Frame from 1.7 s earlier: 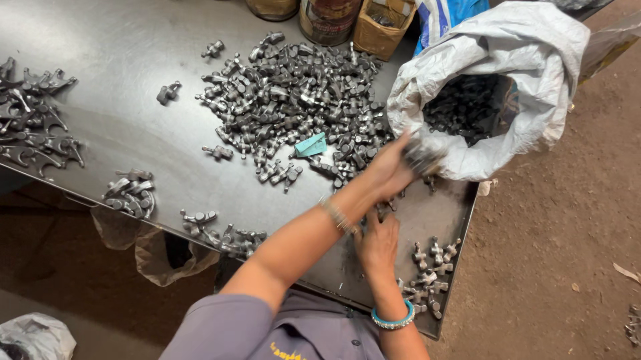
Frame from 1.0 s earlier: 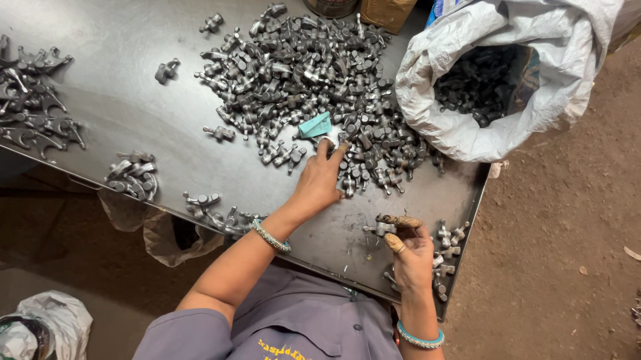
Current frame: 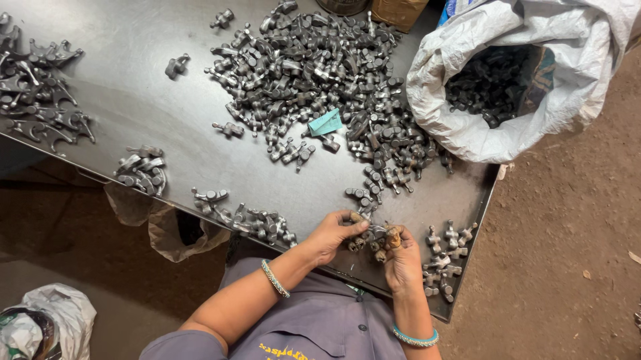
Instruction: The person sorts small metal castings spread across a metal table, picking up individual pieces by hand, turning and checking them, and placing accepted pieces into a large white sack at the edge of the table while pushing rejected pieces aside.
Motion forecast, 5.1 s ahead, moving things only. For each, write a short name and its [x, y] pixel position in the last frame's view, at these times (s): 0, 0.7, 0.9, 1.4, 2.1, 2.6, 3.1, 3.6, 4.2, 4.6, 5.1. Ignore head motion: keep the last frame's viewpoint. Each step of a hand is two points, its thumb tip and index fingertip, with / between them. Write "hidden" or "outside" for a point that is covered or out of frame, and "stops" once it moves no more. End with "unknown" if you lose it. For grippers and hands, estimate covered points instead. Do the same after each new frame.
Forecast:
small metal casting: [367, 210] [370, 217] [383, 225] [380, 224] hidden hidden hidden hidden hidden hidden hidden
small metal casting: hidden hidden [367, 203] [367, 203] [373, 209] [377, 227] [355, 232] hidden hidden hidden hidden
small metal casting: hidden hidden hidden hidden hidden [372, 209] [372, 209] [379, 211] [388, 231] [374, 235] hidden
handful of metal castings: hidden [338, 193] [345, 195] [345, 207] [330, 202] [348, 232] [343, 236] [354, 189] [351, 220] [348, 237] [343, 228]
left hand: [366, 223]/[363, 224] [353, 197]/[348, 174] [357, 203]/[351, 184] [360, 206]/[354, 201] [349, 209]/[349, 191] [364, 231]/[359, 234] [354, 205]/[359, 228] [369, 196]/[370, 164] [370, 237]/[362, 221] [365, 230]/[361, 234] [349, 200]/[355, 212]
right hand: [392, 231]/[391, 228] [352, 225]/[379, 208] [369, 230]/[388, 214] [386, 236]/[386, 219] [370, 217]/[376, 201] [385, 238]/[390, 221] [370, 243]/[373, 230] [368, 222]/[384, 204] [396, 236]/[400, 223] [387, 233]/[387, 223] [373, 221]/[378, 214]

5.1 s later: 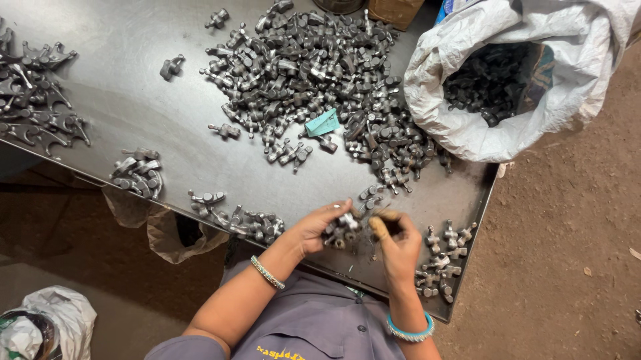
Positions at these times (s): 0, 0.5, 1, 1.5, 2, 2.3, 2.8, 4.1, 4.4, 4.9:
handful of metal castings: [343, 229] [489, 87] hidden hidden hidden hidden hidden hidden hidden hidden
small metal casting: hidden hidden hidden hidden [375, 211] [379, 229] [370, 234] hidden hidden hidden
small metal casting: hidden hidden hidden hidden hidden hidden hidden [385, 231] [387, 236] [468, 263]
left hand: [349, 200]/[356, 212] [479, 50]/[499, 67] [371, 160]/[385, 120] [350, 178]/[371, 150] [346, 210]/[358, 172] [358, 223]/[359, 185] [353, 201]/[360, 217] [369, 238]/[365, 214] [380, 242]/[371, 218] [350, 224]/[347, 200]
right hand: [374, 221]/[378, 214] [351, 229]/[373, 208] [349, 216]/[379, 198] [383, 235]/[397, 224] [355, 219]/[382, 203] [380, 240]/[395, 216] [372, 240]/[380, 217] [397, 238]/[408, 234] [395, 245]/[408, 238] [479, 279]/[488, 273]

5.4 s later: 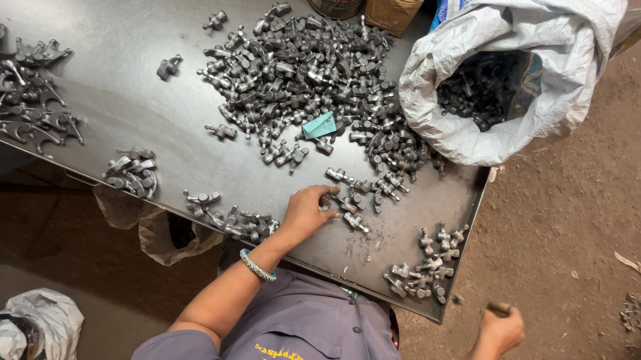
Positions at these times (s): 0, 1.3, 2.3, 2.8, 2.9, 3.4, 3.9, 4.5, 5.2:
handful of metal castings: hidden [340, 217] [349, 222] [329, 181] [331, 183] [350, 210] [333, 221] [338, 221] [349, 225]
small metal casting: hidden hidden hidden [357, 207] [366, 207] [387, 228] [362, 209] hidden hidden
small metal casting: hidden hidden hidden hidden hidden hidden hidden [366, 222] [368, 236]
left hand: [339, 215]/[336, 189] [342, 189]/[352, 205] [347, 190]/[358, 204] [341, 184]/[333, 159] [342, 188]/[335, 161] [363, 216]/[357, 195] [339, 200]/[343, 202] [352, 215]/[354, 208] [361, 238]/[369, 220]
right hand: [487, 302]/[496, 299] [371, 215]/[375, 204] [374, 214]/[373, 205] [346, 212]/[365, 200] [354, 210]/[373, 201] [399, 228]/[395, 226] [368, 212]/[378, 200] [388, 224]/[387, 218] [379, 248]/[390, 241]

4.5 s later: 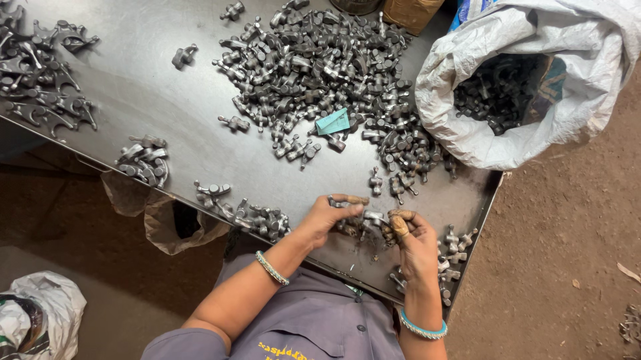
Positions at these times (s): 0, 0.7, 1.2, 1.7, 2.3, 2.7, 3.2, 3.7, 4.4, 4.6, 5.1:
handful of metal castings: [347, 215] [358, 219] [355, 227] [376, 212] hidden hidden hidden hidden hidden hidden hidden
small metal casting: [375, 217] [377, 231] [379, 226] [478, 268] hidden hidden hidden hidden hidden hidden hidden
small metal casting: hidden hidden hidden hidden hidden [404, 198] [390, 222] [369, 209] hidden hidden hidden
small metal casting: hidden hidden hidden hidden [365, 230] [365, 230] [365, 230] [365, 230] [377, 220] [364, 223] [373, 223]
left hand: [361, 209]/[364, 202] [369, 233]/[378, 216] [371, 230]/[369, 223] [391, 202]/[388, 202] [411, 173]/[416, 158] [374, 204]/[383, 179] [372, 219]/[370, 202] [356, 194]/[361, 192] [362, 201]/[368, 205] [358, 195]/[367, 212] [366, 201]/[376, 211]
right hand: [397, 220]/[396, 214] [388, 243]/[399, 237] [399, 231]/[405, 225] [491, 268]/[507, 269] [476, 284]/[499, 291] [387, 205]/[413, 193] [401, 234]/[405, 224] [387, 223]/[394, 212] [388, 233]/[387, 217] [376, 230]/[376, 217] [372, 234]/[390, 223]

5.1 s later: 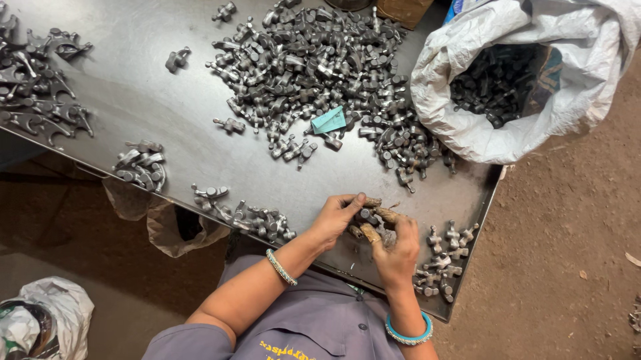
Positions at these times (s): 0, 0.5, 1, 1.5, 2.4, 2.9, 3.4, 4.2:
small metal casting: [372, 218] [469, 255] hidden hidden hidden hidden hidden hidden
small metal casting: hidden hidden hidden hidden [411, 191] [402, 230] hidden hidden
left hand: [363, 196]/[374, 205] [363, 231]/[369, 204] [365, 229]/[362, 217] [371, 212]/[374, 228] [397, 153]/[407, 132] [380, 194]/[388, 180] [359, 194]/[366, 202] [363, 207]/[362, 191]
right hand: [370, 229]/[387, 217] [466, 265]/[485, 265] [483, 298]/[495, 305] [405, 219]/[397, 207] [397, 191]/[410, 183] [415, 228]/[405, 225] [396, 201]/[394, 181] [390, 235]/[411, 223]

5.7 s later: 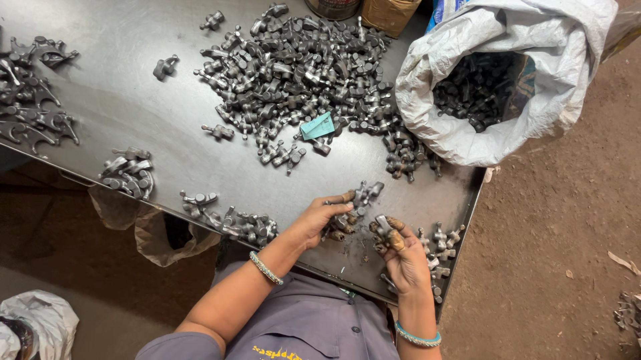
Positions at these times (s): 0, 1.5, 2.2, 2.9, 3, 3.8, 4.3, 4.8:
small metal casting: hidden [401, 220] [355, 221] hidden hidden hidden hidden hidden
small metal casting: hidden hidden hidden hidden [375, 222] [368, 230] [320, 206] [340, 216]
small metal casting: [374, 190] [374, 190] [374, 190] [374, 190] [374, 190] [374, 190] [363, 194] [395, 220]
left hand: [350, 206]/[356, 197] [345, 198]/[353, 202] [348, 198]/[358, 202] [477, 107]/[469, 88] [416, 166]/[421, 143] [358, 221]/[356, 221] [322, 181]/[329, 191] [347, 193]/[351, 204]
right hand: [393, 235]/[390, 223] [411, 228]/[399, 219] [367, 232]/[374, 219] [361, 230]/[357, 217] [367, 230]/[373, 219] [381, 234]/[379, 223] [350, 200]/[370, 185] [408, 222]/[395, 215]

